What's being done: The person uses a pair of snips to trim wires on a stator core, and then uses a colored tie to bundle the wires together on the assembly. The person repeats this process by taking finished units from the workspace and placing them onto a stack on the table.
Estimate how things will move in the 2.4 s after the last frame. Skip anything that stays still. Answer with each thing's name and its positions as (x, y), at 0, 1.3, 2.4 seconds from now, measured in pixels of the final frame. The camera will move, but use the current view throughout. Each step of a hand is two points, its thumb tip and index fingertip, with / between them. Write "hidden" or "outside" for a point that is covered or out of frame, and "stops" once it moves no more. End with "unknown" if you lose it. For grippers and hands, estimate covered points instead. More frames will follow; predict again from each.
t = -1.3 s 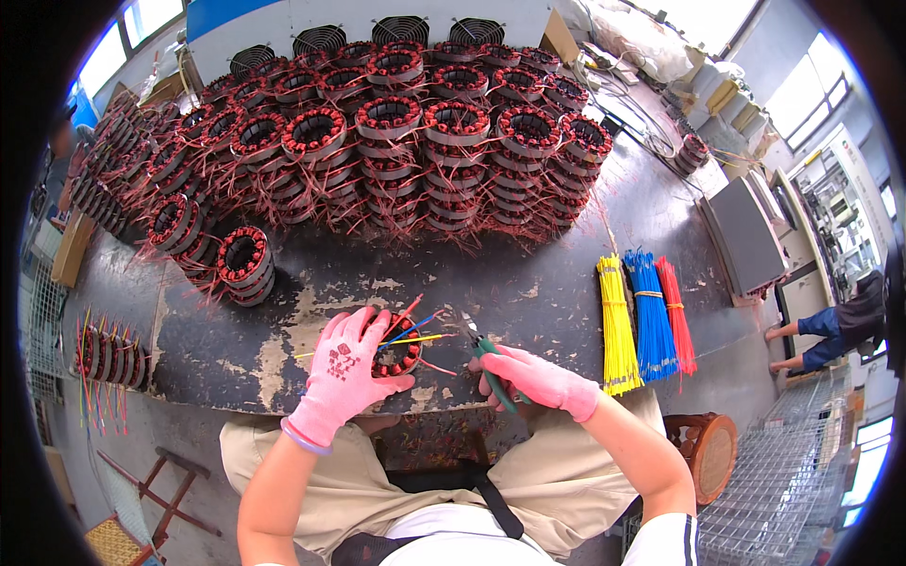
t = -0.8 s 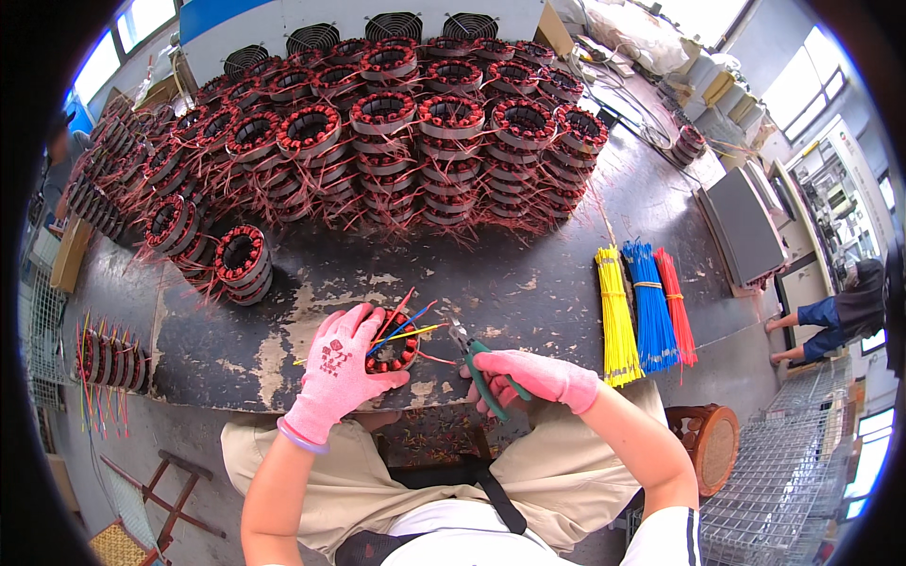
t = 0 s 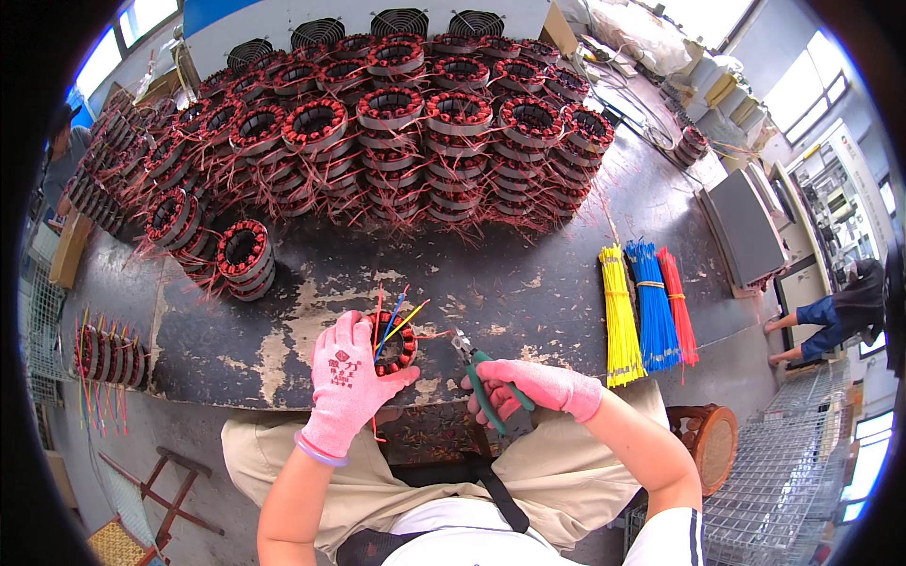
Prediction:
stator core with colored wire sleeves: (381, 345) (249, 367) (69, 361)
green-handled snips: (484, 378) (336, 281) (336, 281)
left hand: (408, 374)/(366, 319) (266, 392)/(230, 343) (88, 369)/(56, 351)
right hand: (478, 365)/(466, 388) (430, 369)/(410, 329) (500, 334)/(489, 312)

